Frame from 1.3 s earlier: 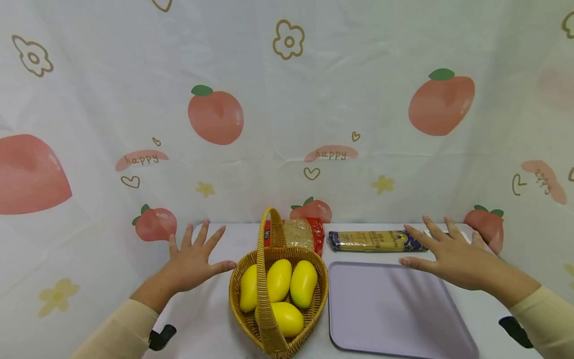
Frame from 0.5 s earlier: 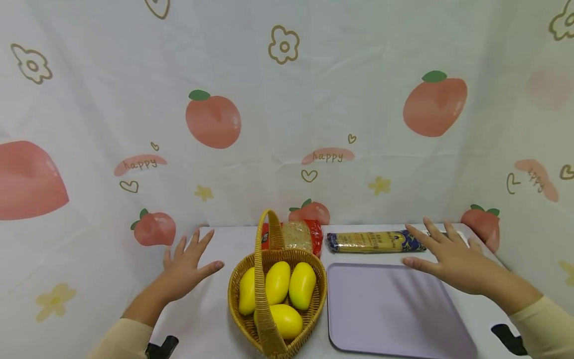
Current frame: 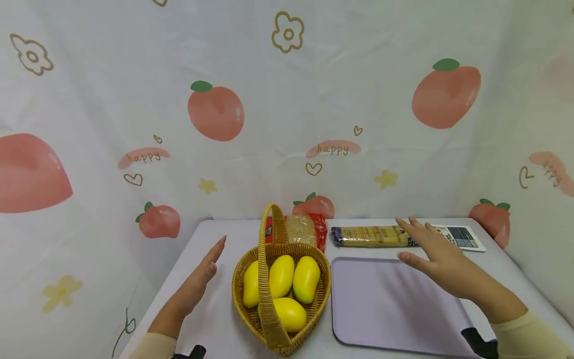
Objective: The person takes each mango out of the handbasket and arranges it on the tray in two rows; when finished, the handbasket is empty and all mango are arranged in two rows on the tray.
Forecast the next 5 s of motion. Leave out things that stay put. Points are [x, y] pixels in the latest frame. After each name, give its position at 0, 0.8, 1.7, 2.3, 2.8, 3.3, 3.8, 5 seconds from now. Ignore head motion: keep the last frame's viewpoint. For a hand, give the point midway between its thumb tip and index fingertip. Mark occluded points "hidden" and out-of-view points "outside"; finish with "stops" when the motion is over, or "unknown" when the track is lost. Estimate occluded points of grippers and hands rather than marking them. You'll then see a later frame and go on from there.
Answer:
yellow mango: [283, 315] [283, 315] [283, 315] [283, 315] [283, 317] [281, 315] [281, 304] [316, 260]
left hand: [218, 250] [228, 262] [241, 274] stops
right hand: [399, 237] [360, 251] [308, 254] [276, 293] [273, 324] [272, 325] [275, 306] [314, 261]

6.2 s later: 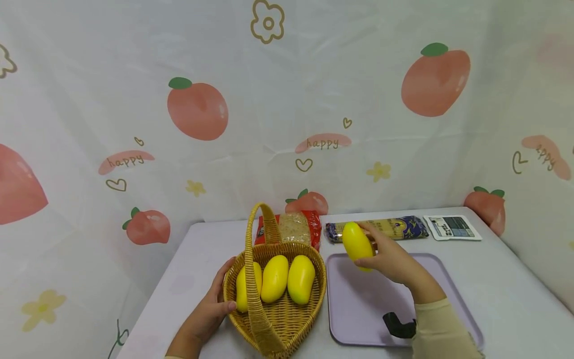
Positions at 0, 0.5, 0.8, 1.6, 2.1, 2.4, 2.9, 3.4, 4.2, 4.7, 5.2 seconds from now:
yellow mango: [358, 246] [371, 263] [371, 272] stops
right hand: [353, 244] [363, 256] [365, 262] [365, 262] [366, 261] [367, 257] [363, 240] [358, 219] [334, 225] [304, 246] [284, 261]

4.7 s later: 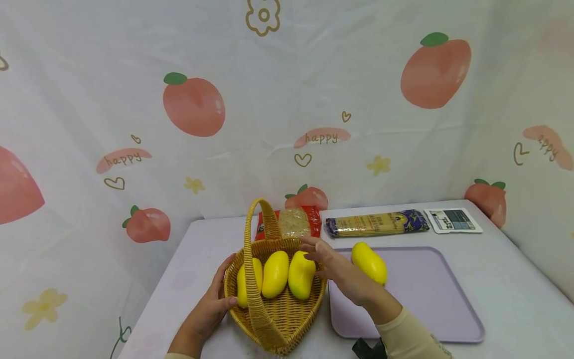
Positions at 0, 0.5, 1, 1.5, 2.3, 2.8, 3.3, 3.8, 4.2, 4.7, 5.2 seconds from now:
yellow mango: [301, 274] [301, 274] [297, 275] [293, 270] [288, 266] [292, 265] [303, 263] [317, 269] [336, 274] [356, 261] [375, 247]
right hand: [304, 242] [284, 258] [282, 256] [284, 268] [288, 271] [289, 267] [296, 263] [311, 267] [327, 272] [351, 258] [372, 243]

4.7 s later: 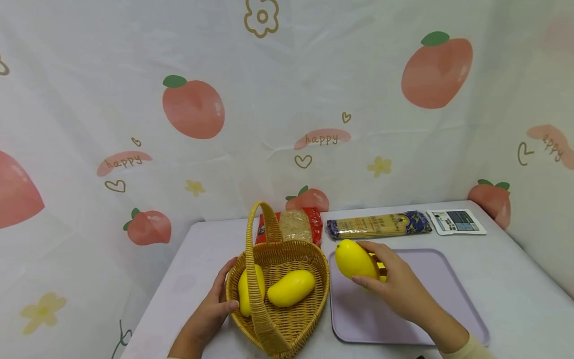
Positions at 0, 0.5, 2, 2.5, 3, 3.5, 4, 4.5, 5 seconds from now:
yellow mango: [357, 263] [376, 251] [407, 263] stops
right hand: [352, 261] [373, 245] [405, 255] [406, 256] [407, 256] [408, 257] [410, 253] [423, 234] [429, 218]

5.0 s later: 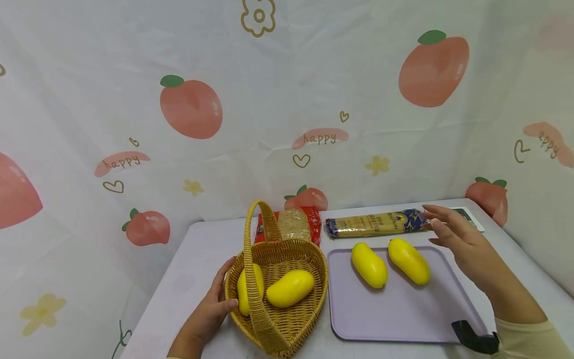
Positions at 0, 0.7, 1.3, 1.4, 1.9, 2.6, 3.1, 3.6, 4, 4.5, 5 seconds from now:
yellow mango: [290, 288] [290, 288] [290, 288] [290, 288] [290, 288] [290, 288] [290, 288] [289, 284] [285, 298] [282, 299] [281, 286]
right hand: [427, 216] [422, 219] [380, 239] [373, 243] [337, 272] [313, 266] [288, 257] [273, 275] [274, 299] [273, 303] [273, 285]

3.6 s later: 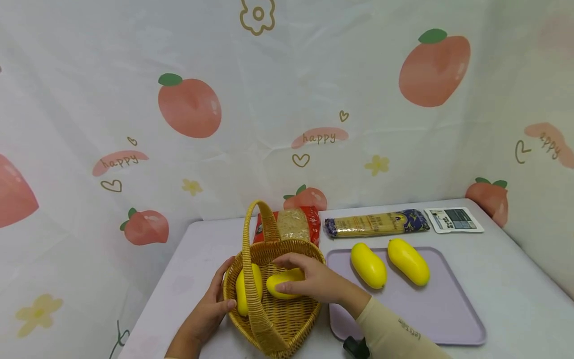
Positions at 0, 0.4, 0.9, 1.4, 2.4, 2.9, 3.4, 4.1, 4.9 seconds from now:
yellow mango: [288, 284] [284, 298] [281, 299] [279, 287] [289, 280] [305, 291] [330, 298] [353, 305] [371, 307]
right hand: [272, 276] [273, 300] [271, 304] [272, 285] [284, 277] [301, 288] [326, 295] [350, 302] [367, 304]

